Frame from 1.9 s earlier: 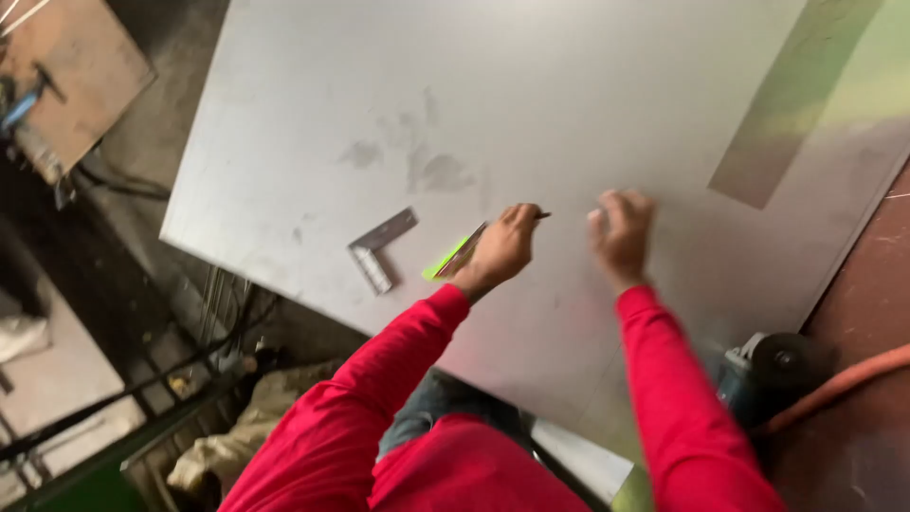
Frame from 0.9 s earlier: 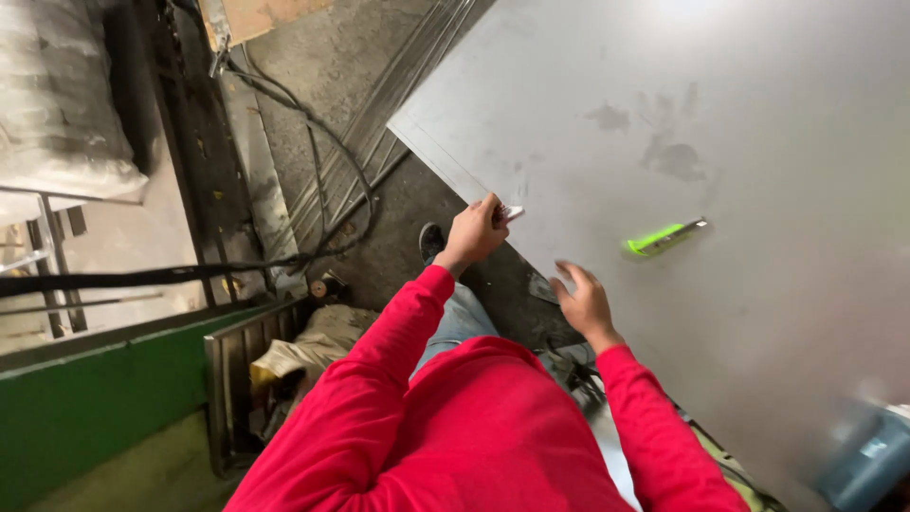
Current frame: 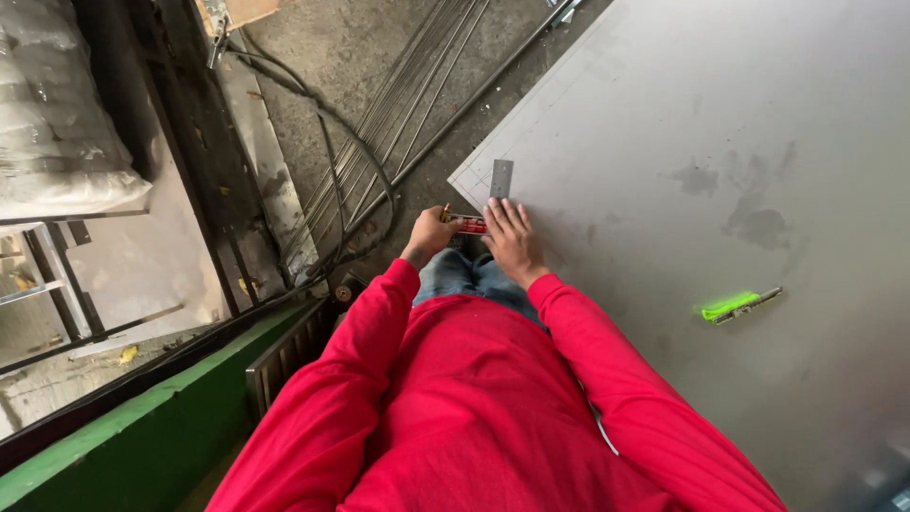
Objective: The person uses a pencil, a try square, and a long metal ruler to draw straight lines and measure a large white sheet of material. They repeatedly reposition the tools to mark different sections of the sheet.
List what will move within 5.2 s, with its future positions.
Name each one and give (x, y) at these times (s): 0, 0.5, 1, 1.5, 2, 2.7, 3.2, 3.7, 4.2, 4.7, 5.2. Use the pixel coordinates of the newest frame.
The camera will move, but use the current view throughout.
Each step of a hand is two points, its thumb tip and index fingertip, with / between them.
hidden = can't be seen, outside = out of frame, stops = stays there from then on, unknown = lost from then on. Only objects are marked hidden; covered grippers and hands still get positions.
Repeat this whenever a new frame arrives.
metal try square with red label: (495, 203) (479, 187) (482, 197) (482, 196) (481, 195) (481, 194) (481, 195) (480, 192) stops
yellow pencil: (446, 210) (432, 203) (437, 209) (435, 208) (436, 211) (437, 205) (435, 207) (437, 206) (450, 190) (464, 172) (463, 175)
left hand: (467, 221)/(449, 223) (449, 209)/(441, 213) (452, 217)/(444, 220) (451, 217)/(445, 209) (450, 216)/(448, 206) (449, 215)/(444, 201) (450, 215)/(448, 208) (449, 214)/(449, 205) (427, 165)/(439, 173) (459, 178)/(465, 165) (460, 175)/(470, 168)
right hand: (481, 237)/(483, 206) (470, 219)/(479, 188) (473, 227)/(481, 201) (474, 227)/(479, 195) stops

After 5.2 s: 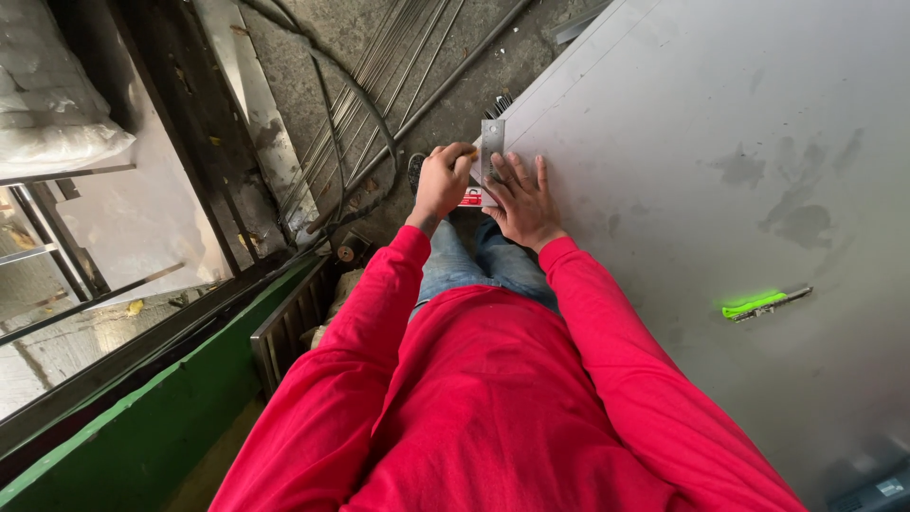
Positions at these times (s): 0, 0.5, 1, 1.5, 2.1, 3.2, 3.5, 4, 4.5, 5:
metal try square with red label: (486, 175) (488, 174) (487, 173) (486, 174) (486, 177) (614, 335) (661, 406) (743, 478) (754, 468) (760, 470)
yellow pencil: (471, 155) hidden hidden hidden hidden hidden (630, 403) (710, 454) (724, 449) (734, 455)
left hand: (467, 156)/(478, 147) (469, 172)/(478, 161) (472, 184)/(481, 188) (467, 175)/(480, 172) (442, 169)/(435, 169) (566, 364)/(559, 361) (641, 414)/(624, 411) (726, 473)/(707, 471) (747, 464)/(732, 464) (757, 470)/(741, 472)
right hand: (478, 207)/(484, 176) (479, 207)/(483, 175) (478, 209)/(484, 176) (478, 208)/(483, 177) (476, 212)/(483, 177) (598, 354)/(603, 340) (636, 415)/(650, 405) (721, 500)/(764, 497) (721, 502)/(763, 471) (726, 502)/(763, 471)

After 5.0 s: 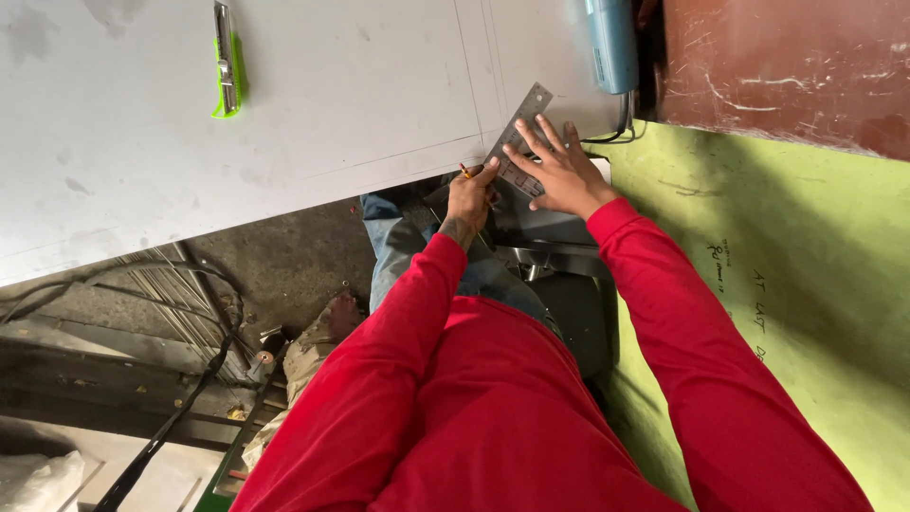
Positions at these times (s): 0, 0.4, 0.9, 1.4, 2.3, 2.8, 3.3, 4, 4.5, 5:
metal try square with red label: (506, 151) (505, 151) (506, 149) (505, 150) (503, 148) (503, 147) (507, 133) (269, 190) (47, 242) outside
yellow pencil: (466, 172) (465, 170) (464, 169) (465, 169) hidden hidden hidden hidden outside outside
left hand: (501, 155)/(494, 174) (503, 152)/(497, 169) (500, 156)/(496, 173) (501, 154)/(497, 171) (485, 155)/(489, 141) (481, 171)/(485, 159) (438, 241)/(434, 240) (236, 255)/(241, 240) (11, 288)/(9, 274) outside
right hand: (536, 208)/(505, 149) (534, 208)/(503, 148) (533, 207)/(501, 146) (534, 208)/(503, 148) (533, 206)/(502, 145) (531, 206)/(500, 146) (515, 182)/(499, 148) (255, 224)/(269, 209) (118, 233)/(141, 183) (30, 197)/(60, 114)

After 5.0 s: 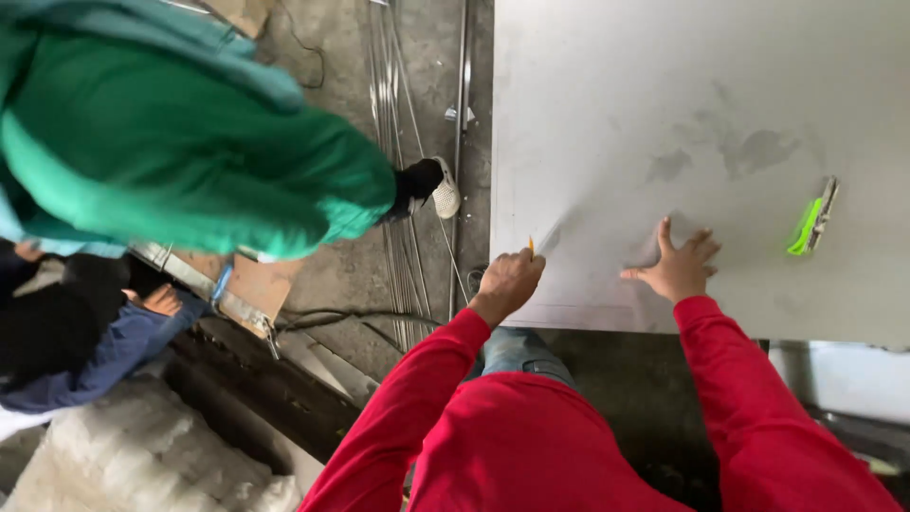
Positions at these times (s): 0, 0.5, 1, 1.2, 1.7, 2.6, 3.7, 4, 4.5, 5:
metal try square with red label: (546, 245) (527, 204) (449, 124) (428, 89) outside outside outside stops
yellow pencil: (530, 246) (500, 191) (432, 96) (411, 74) outside outside outside outside outside outside
left hand: (526, 268)/(531, 271) (497, 211)/(498, 213) (431, 121)/(435, 115) (415, 97)/(419, 97) outside outside outside outside outside outside
right hand: (618, 270)/(670, 220) (537, 225)/(597, 193) (540, 219)/(596, 182) (537, 213)/(598, 182) (543, 243)/(605, 205) outside outside outside outside outside

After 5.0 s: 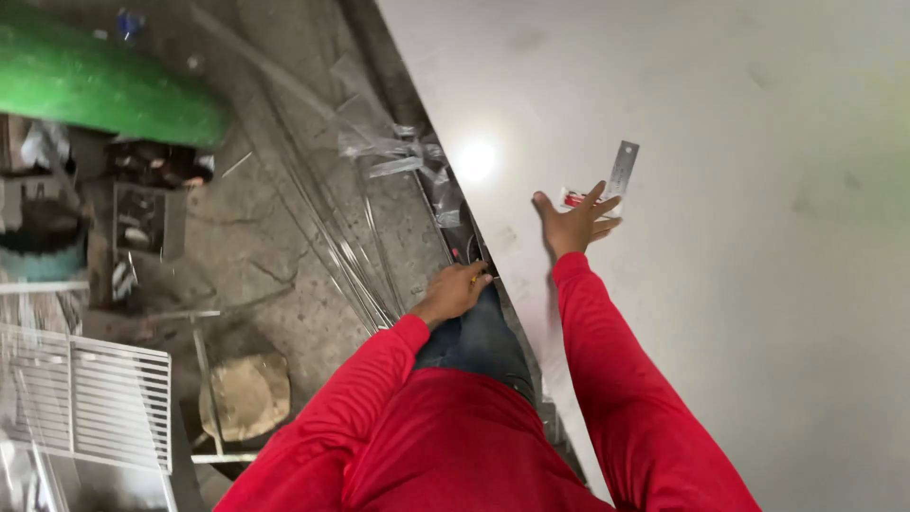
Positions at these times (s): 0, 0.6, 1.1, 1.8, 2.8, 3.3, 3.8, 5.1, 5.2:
metal try square with red label: (614, 183) (476, 155) stops
yellow pencil: (486, 249) (404, 171) (430, 166) (430, 159) (429, 160) (428, 159) (425, 142) stops
left hand: (489, 276)/(486, 268) (427, 175)/(404, 159) (447, 183)/(440, 162) (443, 181)/(440, 162) (443, 183)/(438, 165) (444, 182)/(436, 160) (440, 135)/(447, 136) (440, 147)/(446, 140) (442, 145)/(447, 138)
right hand: (536, 196)/(603, 187) (498, 196)/(479, 163) (493, 198)/(473, 154) (492, 197)/(472, 154) stops

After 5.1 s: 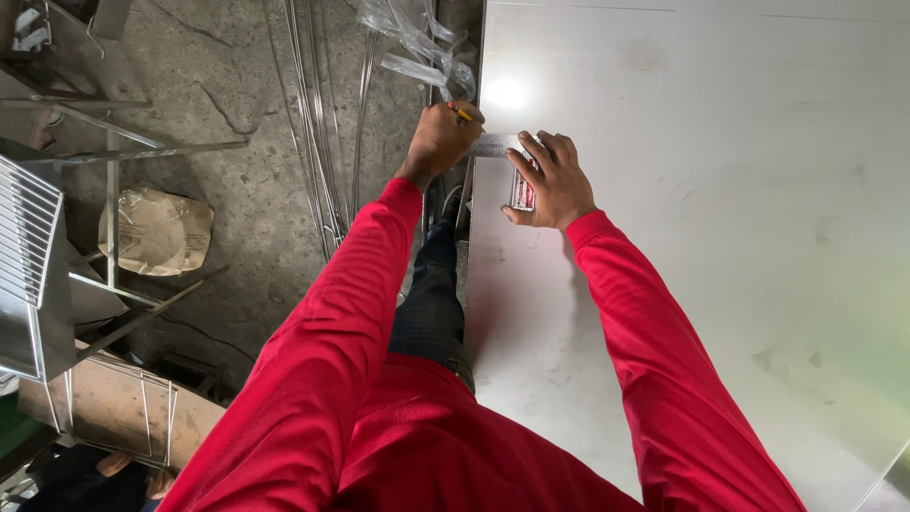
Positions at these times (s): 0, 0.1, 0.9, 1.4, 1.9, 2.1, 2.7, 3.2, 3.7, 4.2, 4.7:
metal try square with red label: (506, 152) (506, 152) (509, 152) (510, 151) (519, 180) (506, 155) (540, 189) (556, 214) stops
yellow pencil: (465, 115) (466, 115) (486, 119) (489, 117) (545, 259) (602, 404) (495, 290) (458, 250) (504, 195) (509, 187) (509, 182)
left hand: (475, 123)/(485, 116) (478, 122)/(487, 116) (499, 123)/(508, 115) (498, 123)/(507, 118) (526, 110)/(536, 105) (678, 361)/(716, 397) outside (457, 253)/(469, 252) (486, 203)/(497, 185) (484, 203)/(496, 179) (479, 198)/(494, 174)
right hand: (501, 206)/(504, 149) (501, 207)/(504, 150) (501, 207)/(504, 148) (500, 206)/(503, 148) (503, 209)/(506, 148) (502, 210)/(511, 155) (499, 233)/(538, 188) (498, 250)/(554, 250) (490, 265)/(546, 260) (495, 263)/(546, 261) (500, 281)/(546, 262)

